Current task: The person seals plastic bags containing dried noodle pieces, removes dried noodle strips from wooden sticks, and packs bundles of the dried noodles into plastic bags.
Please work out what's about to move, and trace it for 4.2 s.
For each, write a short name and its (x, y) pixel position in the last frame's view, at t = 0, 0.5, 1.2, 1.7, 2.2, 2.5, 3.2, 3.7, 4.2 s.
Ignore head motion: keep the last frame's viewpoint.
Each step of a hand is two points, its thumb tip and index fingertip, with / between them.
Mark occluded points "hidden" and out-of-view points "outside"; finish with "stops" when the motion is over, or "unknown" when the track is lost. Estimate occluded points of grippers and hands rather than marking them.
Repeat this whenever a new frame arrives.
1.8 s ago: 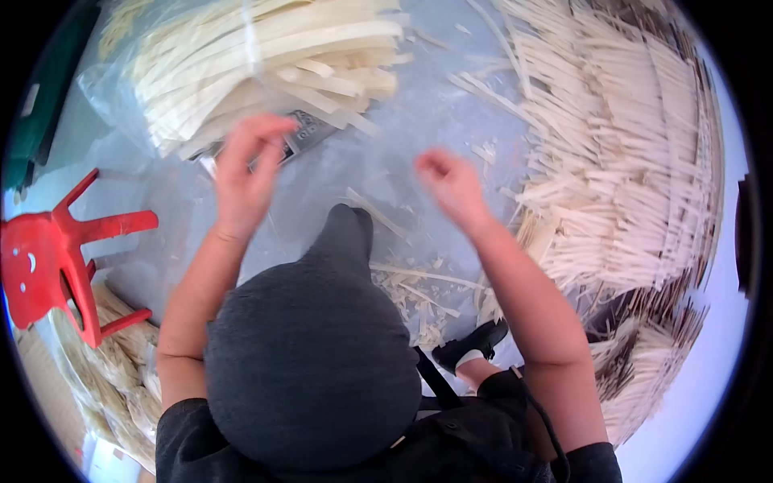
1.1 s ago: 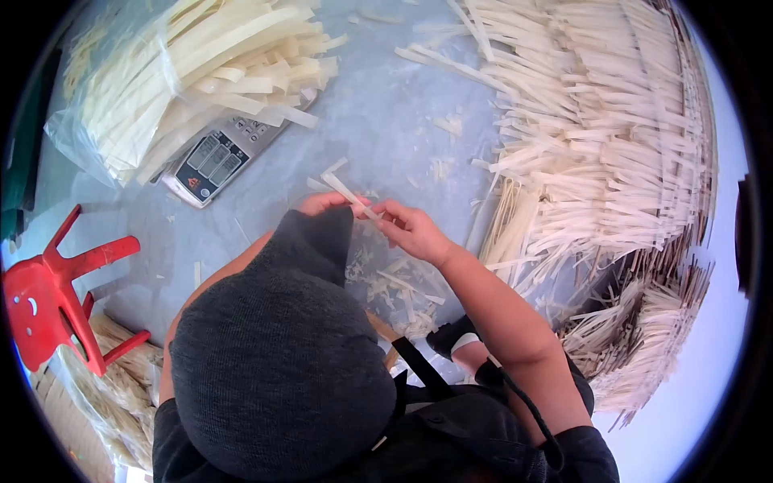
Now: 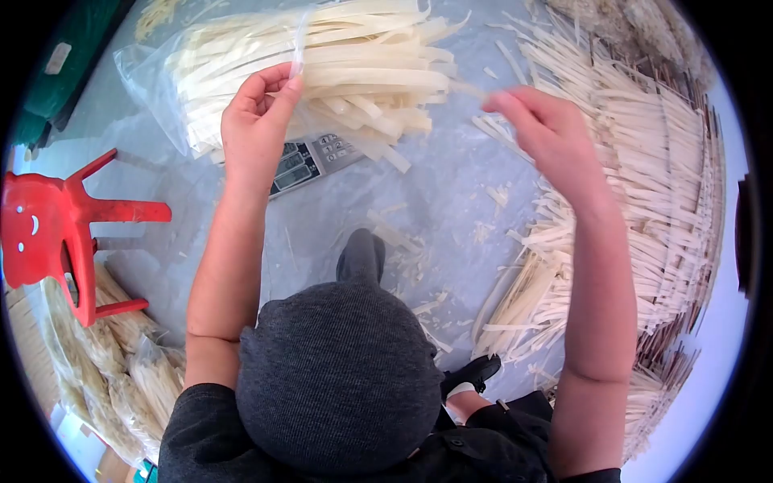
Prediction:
clear plastic bag of dried noodle strips: (296, 75) (297, 72) (571, 314) (481, 283) (480, 279) (508, 300) (557, 356) (535, 321) (485, 274)
single long dried noodle strip: (386, 77) (391, 60) hidden hidden hidden hidden hidden hidden hidden
left hand: (297, 81)/(295, 69) (317, 43)/(313, 38) (599, 406)/(612, 376) (470, 332)/(464, 301) (472, 305)/(470, 284) (520, 324)/(516, 310) (601, 382)/(600, 369) (583, 339)/(578, 331) (586, 321)/(580, 301)
right hand: (499, 102)/(494, 113) (511, 160)/(513, 123) (587, 371)/(592, 348) (519, 338)/(517, 325) (530, 337)/(527, 328) (573, 373)/(565, 377) (607, 429)/(597, 435) (587, 380)/(573, 382) (544, 344)/(530, 348)

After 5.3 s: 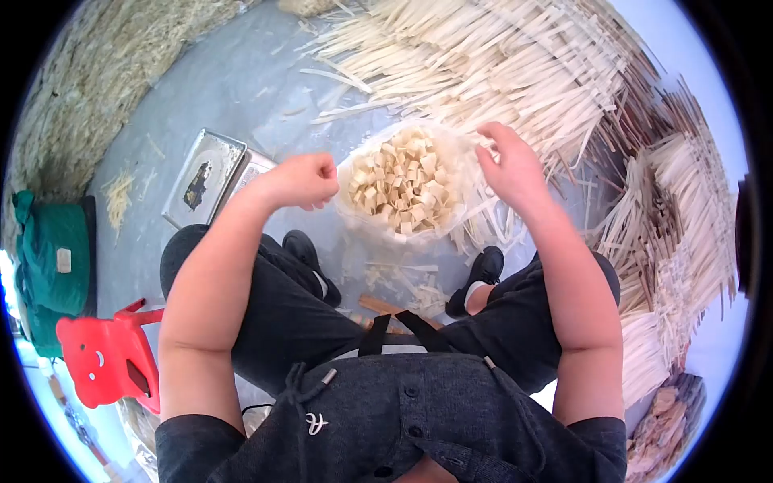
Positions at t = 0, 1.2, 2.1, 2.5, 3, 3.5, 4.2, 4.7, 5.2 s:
clear plastic bag of dried noodle strips: (402, 184) (412, 187) (410, 185) (416, 178) (422, 175) (417, 186) (419, 164) (390, 154) (373, 164)
left hand: (336, 185)/(335, 182) (353, 167)/(348, 166) (360, 178)/(345, 198) (357, 165)/(350, 184) (359, 163)/(352, 183) (380, 215)/(367, 235) (342, 120)/(336, 144) (308, 108)/(297, 131) (311, 136)/(304, 152)
right hand: (484, 145)/(486, 135) (365, 171)/(367, 156) (387, 157)/(388, 152) (392, 162)/(386, 149) (368, 182)/(371, 173) (475, 184)/(487, 198) (497, 146)/(497, 134) (491, 118)/(485, 107) (451, 139)/(440, 131)

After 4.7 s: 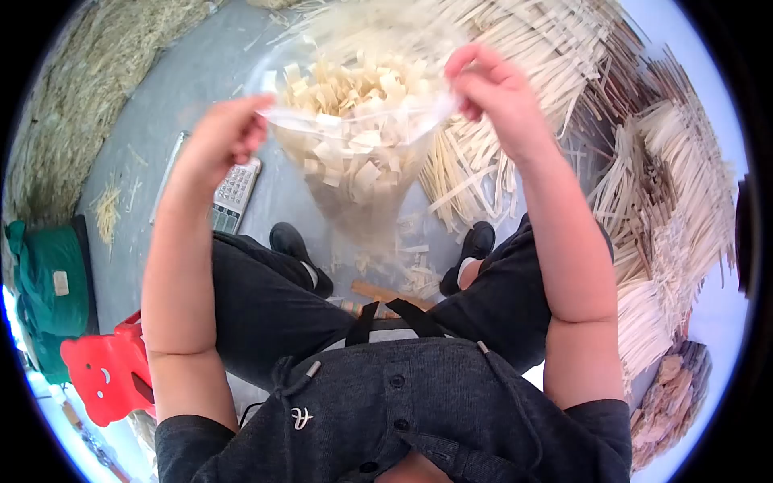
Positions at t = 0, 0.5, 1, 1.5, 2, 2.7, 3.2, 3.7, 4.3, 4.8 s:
clear plastic bag of dried noodle strips: (356, 133) (344, 146) (402, 186) (359, 130) (354, 140) (345, 143) (354, 142) (361, 146) (348, 144) (343, 147)
left hand: (270, 96)/(261, 120) (280, 125)/(275, 141) (355, 168)/(346, 195) (304, 113)/(298, 145) (299, 123)/(286, 150) (311, 143)/(309, 165) (309, 135)/(302, 165) (303, 103)/(294, 94) (295, 92)/(298, 98) (297, 91)/(299, 100)
right hand: (460, 85)/(453, 74) (423, 112)/(411, 106) (466, 142)/(455, 139) (434, 133)/(434, 121) (372, 192)/(377, 189) (357, 193)/(358, 184) (355, 141)/(354, 121) (335, 102)/(344, 78) (327, 97)/(330, 94) (338, 110)/(337, 106)

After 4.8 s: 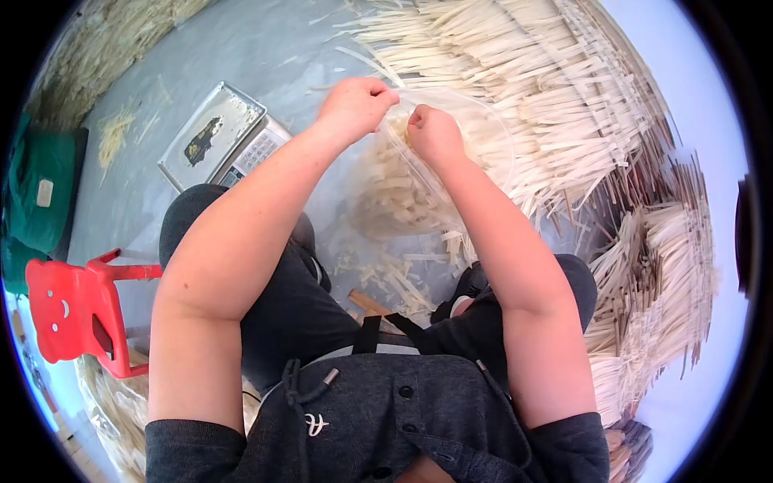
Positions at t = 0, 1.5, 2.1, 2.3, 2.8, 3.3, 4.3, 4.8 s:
clear plastic bag of dried noodle strips: (420, 169) (421, 167) (438, 169) (438, 167) (442, 178) (432, 168) (413, 171) (421, 169)
left hand: (397, 97)/(391, 104) (397, 99)/(391, 106) (402, 99)/(399, 107) (402, 97)/(401, 104) (402, 126)/(379, 142) (411, 142)/(397, 162) (397, 139)/(381, 157) (378, 138)/(352, 157)
right hand: (415, 128)/(414, 123) (410, 142)/(408, 140) (404, 136)/(421, 122) (394, 142)/(412, 116) (506, 130)/(521, 116) (465, 150)/(467, 162) (459, 160)/(468, 170) (433, 272)/(446, 260)

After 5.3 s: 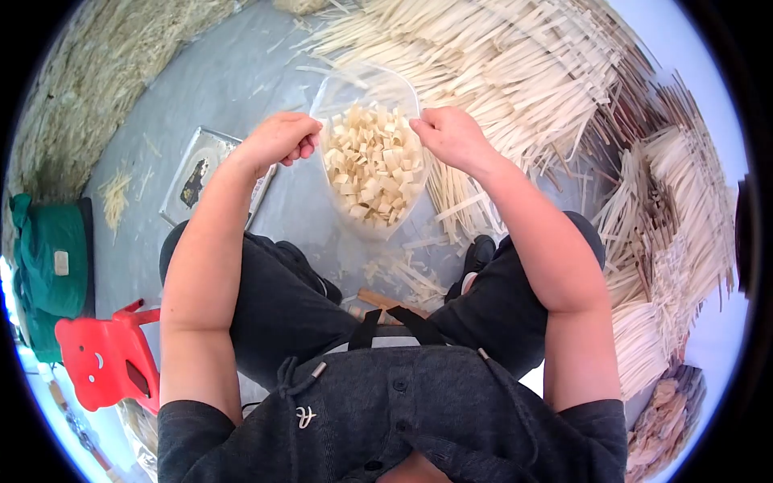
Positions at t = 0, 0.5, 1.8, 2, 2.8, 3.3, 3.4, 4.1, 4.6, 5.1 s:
clear plastic bag of dried noodle strips: (371, 157) (366, 161) (361, 166) (365, 184) (399, 231) (400, 225) (400, 225) (400, 219) (401, 220) (405, 225)
left hand: (318, 123)/(311, 143) (320, 136)/(310, 152) (302, 147)/(288, 165) (333, 155)/(318, 174) (395, 190)/(379, 207) (387, 174)/(373, 208) (386, 170)/(370, 207) (367, 181)/(350, 212) (373, 219)/(351, 247) (398, 199)/(391, 222)
right hand: (413, 124)/(427, 135) (415, 124)/(423, 132) (413, 137)/(437, 124) (400, 149)/(413, 153) (414, 195)/(417, 204) (715, 298)/(701, 258) (698, 318)/(684, 284) (658, 334)/(650, 314) (588, 301)/(591, 306) (411, 328)/(435, 332)

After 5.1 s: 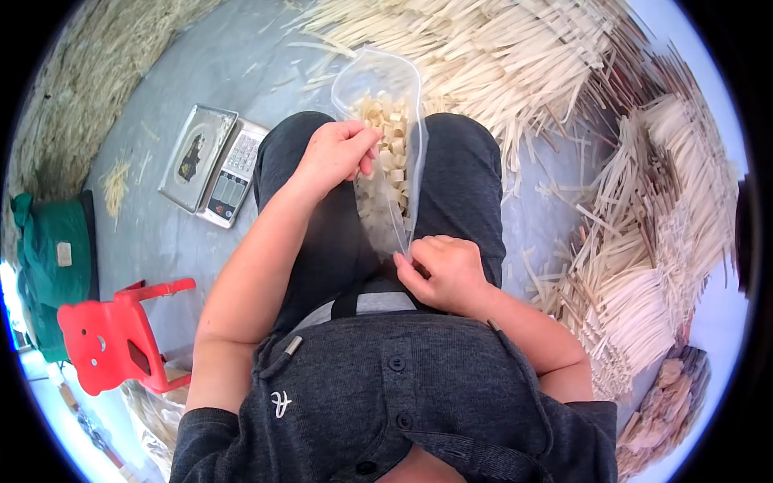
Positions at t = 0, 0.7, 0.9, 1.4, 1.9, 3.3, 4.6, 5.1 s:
right hand: (398, 262)/(423, 267) (404, 262)/(424, 271) (407, 255)/(430, 265) (402, 253)/(428, 262) (411, 244)/(429, 255) (403, 240)/(419, 246) (400, 193)/(414, 202) (389, 148)/(404, 160)

